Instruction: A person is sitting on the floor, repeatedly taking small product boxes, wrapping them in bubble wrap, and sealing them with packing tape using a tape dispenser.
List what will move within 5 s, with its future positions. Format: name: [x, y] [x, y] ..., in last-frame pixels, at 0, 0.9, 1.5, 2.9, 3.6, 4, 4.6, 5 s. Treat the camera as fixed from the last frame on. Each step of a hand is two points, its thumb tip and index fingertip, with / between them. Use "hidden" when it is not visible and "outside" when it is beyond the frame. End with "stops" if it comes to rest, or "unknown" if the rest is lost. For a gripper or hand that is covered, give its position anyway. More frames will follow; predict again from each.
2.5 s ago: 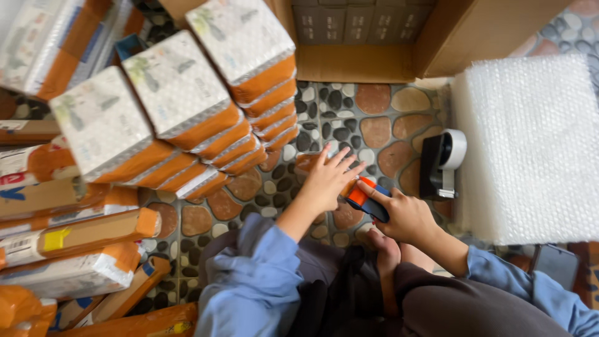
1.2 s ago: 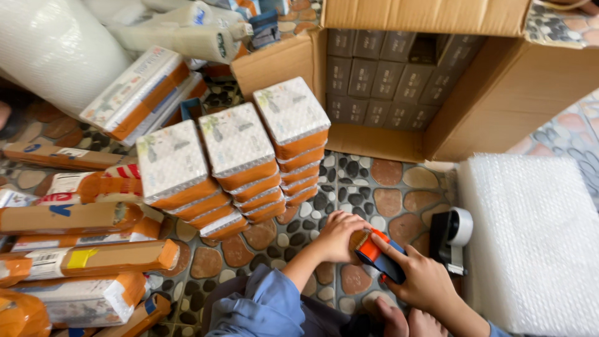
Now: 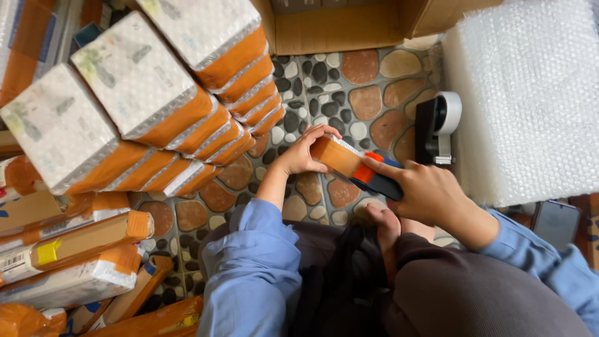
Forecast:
bubble-wrapped box with orange tape: [335, 155] [326, 152] [344, 163] [4, 119] [32, 100] [35, 100] [32, 116] [32, 116]
orange and blue handheld tape dispenser: [378, 176] [377, 173] [430, 195] hidden hidden hidden [459, 224] [459, 224]
bubble wrap sheet: hidden hidden hidden hidden hidden hidden [529, 107] [400, 154]
left hand: [333, 180]/[341, 142] [326, 174]/[337, 142] [342, 188]/[347, 148] outside [44, 140]/outside [38, 148]/outside [286, 185]/[280, 177] [363, 168]/[366, 144]
right hand: [392, 207]/[368, 166] [386, 206]/[364, 163] [395, 214]/[386, 189] [406, 189]/[410, 169] unknown

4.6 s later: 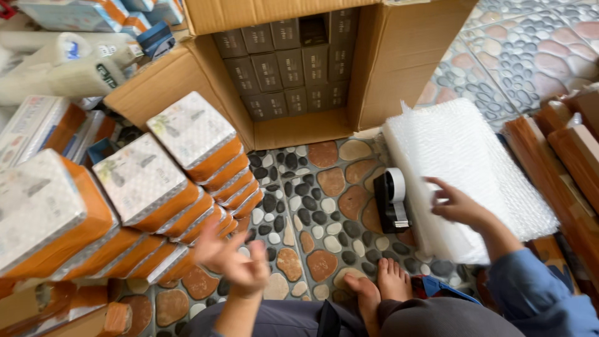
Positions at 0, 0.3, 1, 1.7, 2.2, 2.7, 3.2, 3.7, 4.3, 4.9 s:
bubble wrap sheet: [447, 173] [364, 221] [331, 228] [329, 238] [329, 238] [329, 238] [329, 238] [329, 238] [329, 233] [334, 231]
small white hair dryer box: hidden hidden hidden [333, 26] [320, 202] [320, 196] [319, 197] stops
left hand: [253, 246]/[248, 240] [329, 234]/[329, 213] [299, 233]/[295, 204] [304, 228]/[301, 209] [303, 238]/[288, 199] [318, 231]/[297, 207] [312, 228]/[293, 203] [331, 288]/[312, 237] [338, 298]/[333, 299] [312, 209]/[312, 210]
right hand: [433, 217]/[420, 187] [335, 264]/[325, 241] [322, 108]/[333, 90] [321, 36]/[363, 9] [324, 194]/[318, 182] [333, 206]/[345, 190] [332, 213]/[340, 197] [344, 224]/[356, 204] [353, 298]/[356, 290] [324, 208]/[326, 207]

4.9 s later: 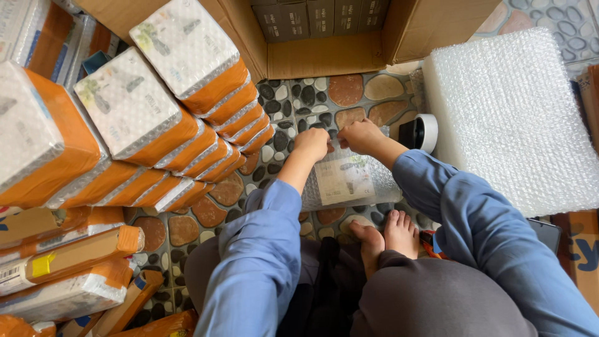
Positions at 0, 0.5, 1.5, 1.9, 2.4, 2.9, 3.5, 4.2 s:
bubble wrap sheet: [348, 176] [345, 181] [349, 201] [348, 198] [347, 187] [351, 183] [351, 185] [348, 162]
small white hair dryer box: [344, 180] [344, 180] [339, 183] [342, 188] [342, 188] [341, 188] [343, 191] [348, 166]
left hand: [327, 152]/[327, 153] [332, 161]/[333, 161] [362, 263]/[354, 259] [361, 251]/[352, 248] [330, 161]/[333, 163] [333, 170]/[335, 171] [333, 173]/[333, 151] [336, 154]/[331, 154]
right hand: [341, 152]/[343, 151] [339, 157]/[339, 150] [357, 209]/[326, 170] [350, 214]/[327, 174] [340, 166]/[344, 162] [333, 173]/[335, 169] [322, 197]/[334, 178] [326, 182]/[331, 166]

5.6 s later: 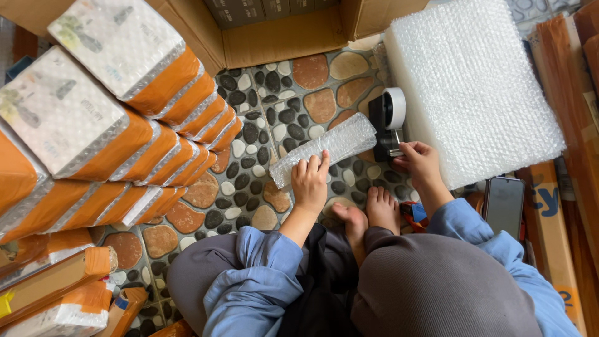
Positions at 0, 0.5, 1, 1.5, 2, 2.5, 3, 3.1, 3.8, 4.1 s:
bubble wrap sheet: [323, 150] [323, 149] [323, 146] [325, 145] [316, 146] [327, 155] [336, 166] stops
small white hair dryer box: [323, 151] [323, 150] [322, 147] [323, 147] [316, 148] [328, 158] [336, 166] stops
left hand: [322, 169]/[327, 159] [320, 172]/[330, 168] [324, 172]/[317, 169] [300, 169]/[294, 164] [313, 182]/[294, 154] [329, 168]/[318, 170] [327, 169]/[335, 177] [328, 171]/[334, 180] [334, 177]/[345, 170] [341, 179]/[342, 168]
right hand: [401, 151]/[403, 155] [342, 171]/[343, 172] [326, 168]/[343, 165] [311, 188]/[308, 168] [336, 167]/[338, 127] [337, 160]/[342, 158] [338, 163]/[336, 156] [341, 164]/[343, 160] [399, 150]/[403, 147] [399, 162]/[399, 168]

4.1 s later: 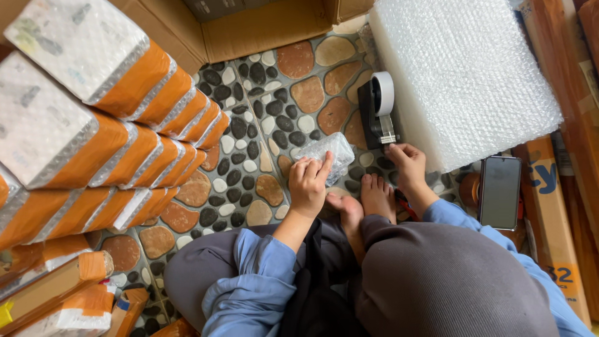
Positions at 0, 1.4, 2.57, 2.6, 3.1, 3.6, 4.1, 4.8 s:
bubble wrap sheet: [326, 157] [326, 162] [318, 143] [317, 142] [319, 147] [324, 159] [325, 165] [327, 166]
small white hair dryer box: [326, 157] [326, 162] [318, 146] [318, 145] [319, 150] [324, 161] [325, 165] [327, 166]
left hand: [330, 172]/[331, 161] [317, 166]/[303, 162] [322, 176]/[306, 157] [321, 175]/[305, 156] [327, 174]/[316, 159] [321, 175]/[318, 165] [324, 174]/[328, 179] [322, 175]/[332, 174]
right hand: [391, 151]/[391, 156] [362, 158]/[360, 165] [376, 150]/[377, 124] [365, 157]/[366, 129] [334, 168]/[343, 155] [328, 163]/[336, 138] [333, 171]/[335, 164] [399, 138]/[400, 132]

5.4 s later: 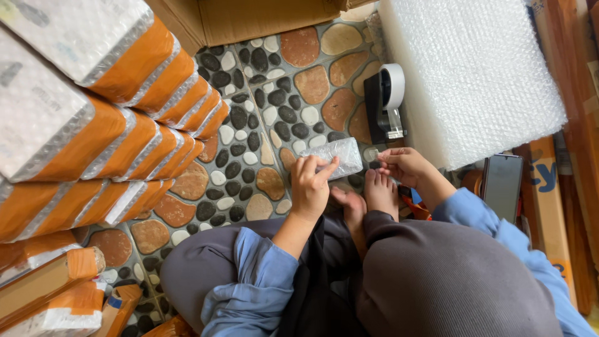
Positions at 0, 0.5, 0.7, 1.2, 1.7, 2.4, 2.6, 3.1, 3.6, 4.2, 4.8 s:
orange and blue handheld tape dispenser: [413, 201] [413, 201] [413, 201] [413, 201] [401, 159] [342, 160] [343, 164] [328, 162] [323, 166] [321, 172] [316, 172]
bubble wrap sheet: [333, 159] [327, 156] [330, 158] [345, 158] [341, 157] [305, 154] [289, 147] [301, 155] [276, 148] [265, 152] [272, 158]
small white hair dryer box: [333, 159] [327, 156] [330, 158] [345, 158] [341, 157] [305, 154] [289, 147] [301, 155] [276, 148] [265, 152] [272, 158]
left hand: [329, 170]/[340, 168] [329, 170]/[334, 178] [336, 174]/[334, 174] [339, 168]/[347, 164] [321, 171]/[339, 150] [320, 179]/[314, 132] [287, 167]/[275, 121] [315, 179]/[311, 142] [297, 175]/[306, 143] [301, 182]/[309, 153] [263, 177]/[270, 141]
right hand: [380, 161]/[380, 164] [335, 168]/[357, 169] [342, 178]/[363, 172] [437, 227]/[440, 193] [407, 195]/[402, 145] [358, 191]/[336, 155] [360, 191]/[337, 160] [349, 194]/[326, 155] [346, 194]/[319, 159] [344, 199]/[318, 167] [341, 196]/[313, 167]

